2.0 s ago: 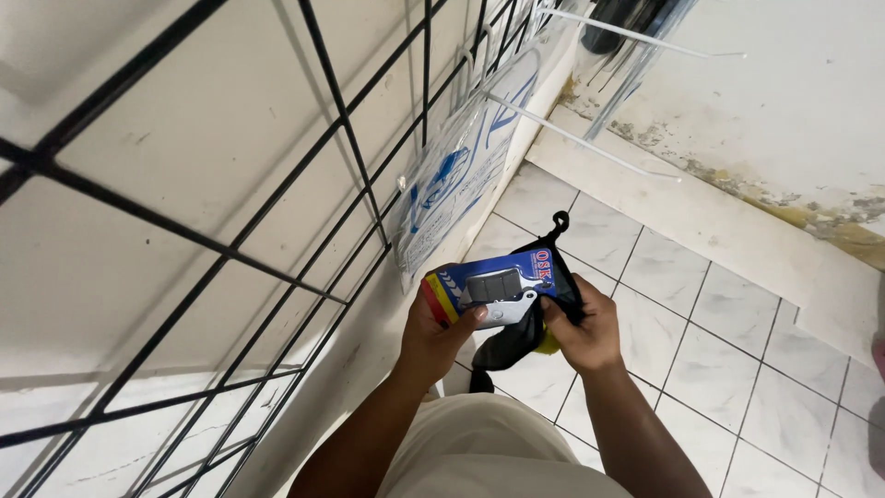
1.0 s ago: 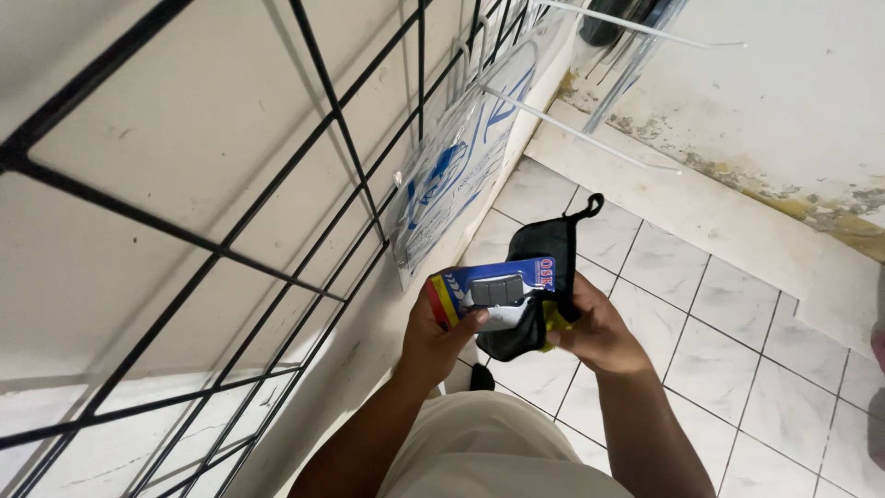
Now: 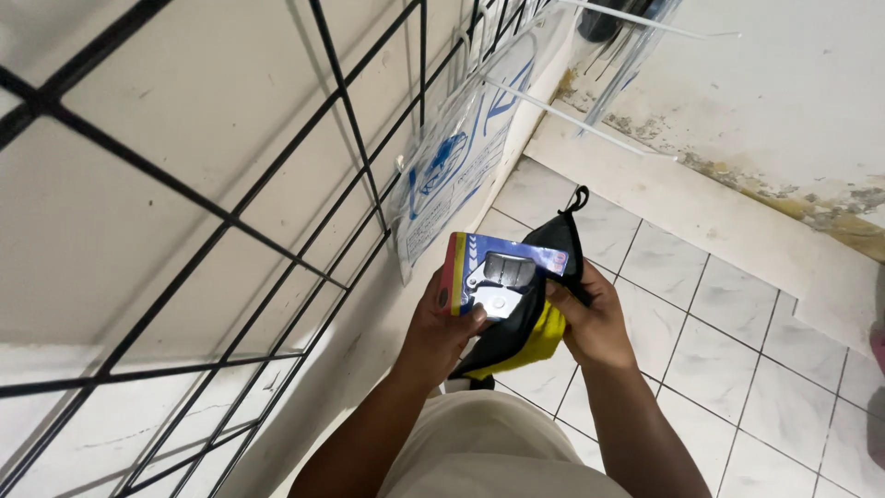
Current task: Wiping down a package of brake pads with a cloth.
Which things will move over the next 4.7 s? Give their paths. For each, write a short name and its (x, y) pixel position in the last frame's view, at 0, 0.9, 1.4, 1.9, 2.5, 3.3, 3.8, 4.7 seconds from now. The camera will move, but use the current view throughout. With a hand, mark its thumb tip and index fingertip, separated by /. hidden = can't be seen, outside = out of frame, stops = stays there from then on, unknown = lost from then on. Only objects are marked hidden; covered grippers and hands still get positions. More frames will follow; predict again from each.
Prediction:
black and yellow cloth: (539, 304) (538, 289) (534, 284) (538, 299) (542, 295) (548, 286) (558, 285) (549, 281)
left hand: (483, 314)/(466, 266) (482, 309)/(462, 276) (496, 318)/(485, 286) (490, 313)/(483, 289) (489, 306)/(478, 267) stops
right hand: (539, 289)/(544, 270) (526, 313)/(533, 283) (528, 311)/(532, 281) (540, 305)/(542, 296) (546, 292)/(542, 288) (553, 293)/(551, 286) (547, 293)/(556, 278) (535, 301)/(543, 287)

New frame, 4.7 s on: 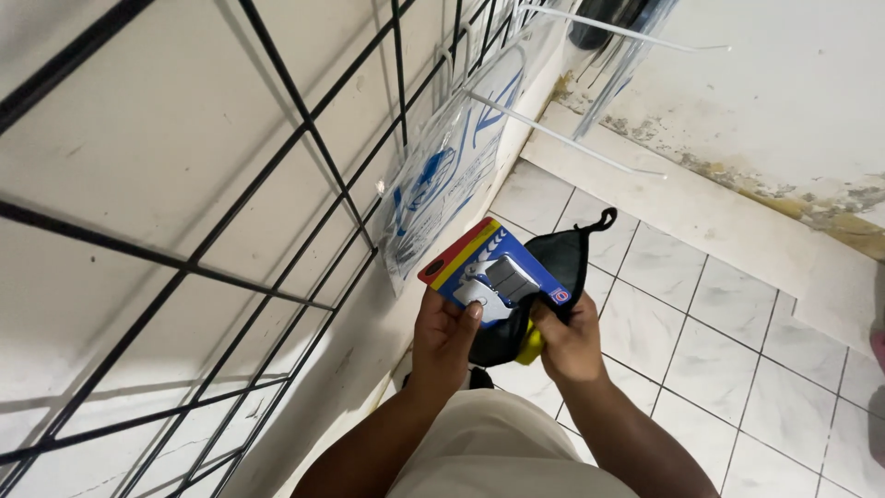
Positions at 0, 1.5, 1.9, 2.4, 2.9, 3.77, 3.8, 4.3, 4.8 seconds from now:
blue package of brake pads: (494, 274) (490, 287) (502, 299) (484, 285) (498, 297) (491, 283) (493, 286) (487, 319) (486, 313)
left hand: (478, 312)/(469, 280) (474, 310)/(473, 280) (482, 318)/(486, 295) (465, 307)/(466, 279) (476, 317)/(480, 294) (477, 322)/(469, 290) (481, 327)/(473, 292) (456, 314)/(469, 328) (455, 308)/(464, 326)
right hand: (528, 312)/(536, 298) (542, 306)/(542, 305) (537, 297)/(542, 302) (535, 310)/(537, 305) (533, 291)/(535, 293) (537, 298)/(539, 293) (540, 295)/(541, 291) (525, 305)/(529, 298) (524, 296)/(521, 291)

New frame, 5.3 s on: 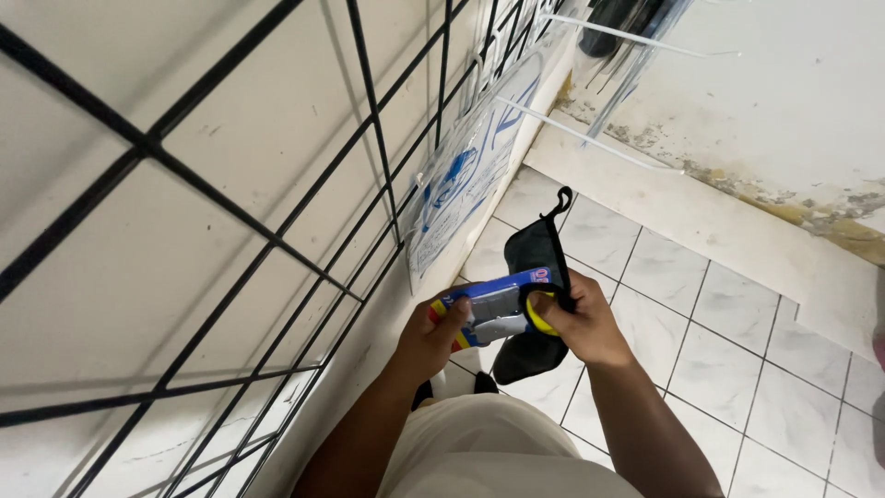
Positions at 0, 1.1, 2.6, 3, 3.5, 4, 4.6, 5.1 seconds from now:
blue package of brake pads: (495, 307) (526, 298) (519, 307) (518, 308) (515, 306) (523, 309) (521, 306) (524, 314)
black and yellow cloth: (541, 297) (559, 279) (543, 283) (542, 289) (540, 290) (537, 285) (542, 296) (547, 296)
left hand: (463, 302)/(478, 315) (496, 328)/(503, 299) (497, 338)/(497, 298) (495, 339)/(495, 301) (496, 336)/(495, 299) (499, 339)/(498, 301) (499, 336)/(497, 295) (503, 345)/(505, 304)
right hand: (533, 299)/(531, 297) (538, 290)/(550, 265) (536, 309)/(559, 245) (528, 308)/(556, 246) (526, 312)/(556, 247) (532, 315)/(559, 248) (534, 317)/(572, 241) (541, 316)/(580, 243)

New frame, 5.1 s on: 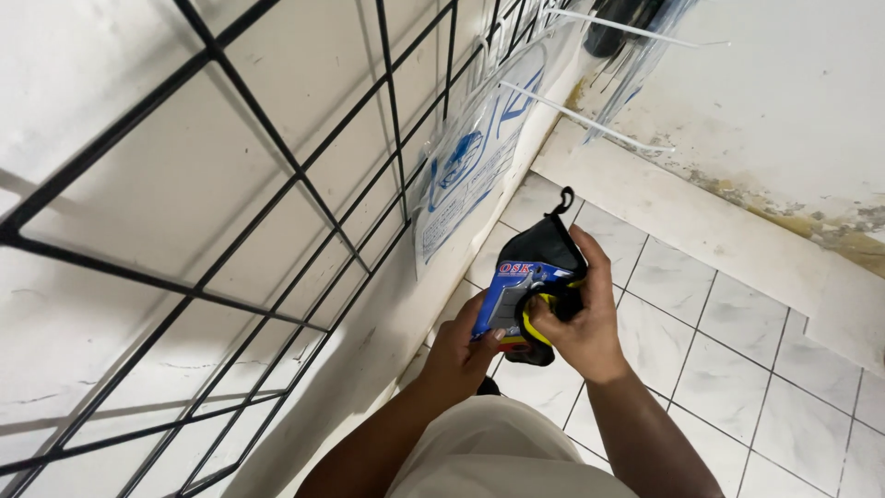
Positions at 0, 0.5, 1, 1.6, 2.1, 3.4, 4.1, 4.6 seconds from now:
right hand: (536, 306)/(576, 233) (540, 308)/(580, 245) (540, 309)/(576, 237) (535, 308)/(560, 236) (545, 295)/(552, 239) (546, 294)/(560, 244) (526, 304)/(557, 243) (527, 309)/(553, 236)

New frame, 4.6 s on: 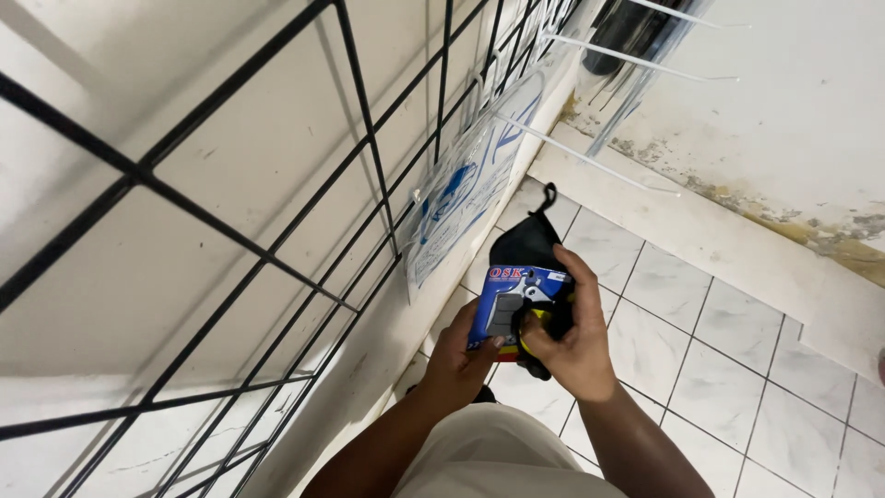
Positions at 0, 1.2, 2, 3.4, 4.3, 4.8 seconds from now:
right hand: (530, 324)/(556, 252) (536, 317)/(573, 243) (542, 317)/(572, 242) (555, 308)/(565, 245) (528, 316)/(570, 231) (534, 303)/(571, 237)

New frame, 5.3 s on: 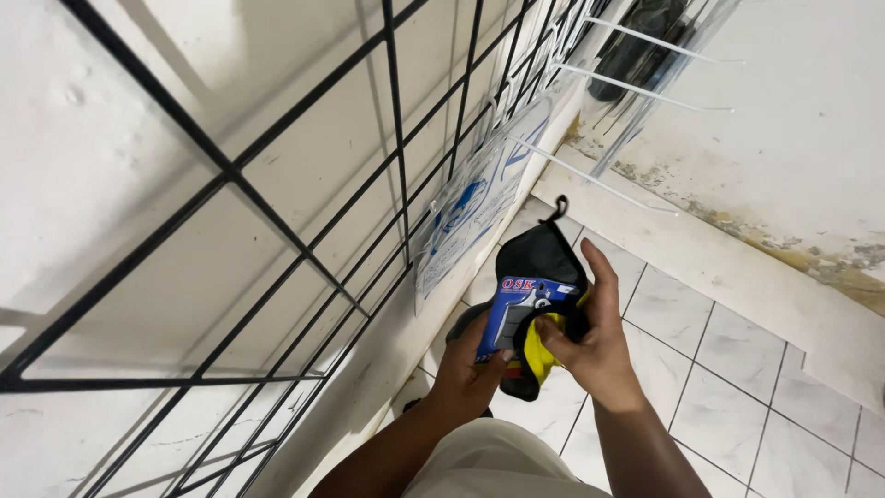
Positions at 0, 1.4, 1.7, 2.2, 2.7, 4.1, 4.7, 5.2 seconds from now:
blue package of brake pads: (526, 321) (523, 312) (523, 314) (520, 314) (516, 314) (515, 306) (522, 304) (504, 307)
black and yellow cloth: (543, 308) (540, 325) (534, 327) (530, 331) (527, 334) (524, 340) (522, 348) (515, 353)
left hand: (505, 358)/(510, 312) (498, 350)/(496, 304) (501, 354)/(500, 308) (500, 354)/(499, 307) (494, 357)/(494, 307) (494, 348)/(476, 291) (495, 355)/(481, 290) (494, 350)/(470, 281)
right hand: (543, 327)/(583, 246) (527, 346)/(581, 272) (532, 348)/(568, 273) (534, 349)/(557, 276) (532, 346)/(554, 278) (516, 350)/(537, 290) (530, 348)/(539, 291) (523, 350)/(522, 308)

